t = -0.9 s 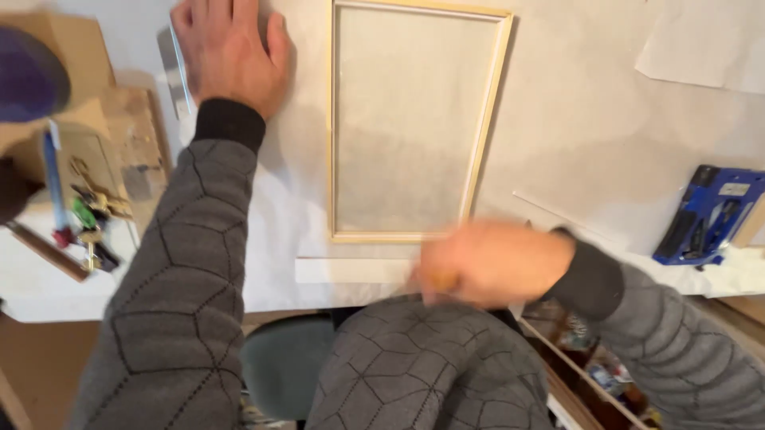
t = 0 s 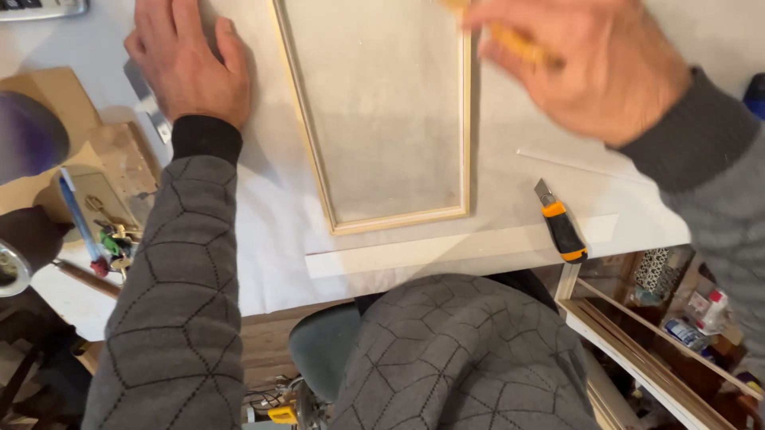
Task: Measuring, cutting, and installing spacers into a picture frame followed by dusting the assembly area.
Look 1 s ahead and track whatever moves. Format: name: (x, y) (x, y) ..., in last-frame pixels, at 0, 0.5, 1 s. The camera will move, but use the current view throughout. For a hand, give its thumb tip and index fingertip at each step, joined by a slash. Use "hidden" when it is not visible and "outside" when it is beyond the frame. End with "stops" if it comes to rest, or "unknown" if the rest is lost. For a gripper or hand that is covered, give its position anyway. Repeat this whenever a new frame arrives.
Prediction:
paintbrush with yellow wooden handle: (496, 30) (498, 162) (464, 286)
right hand: (484, 51)/(477, 29) (513, 181)/(484, 169) (471, 290)/(448, 280)

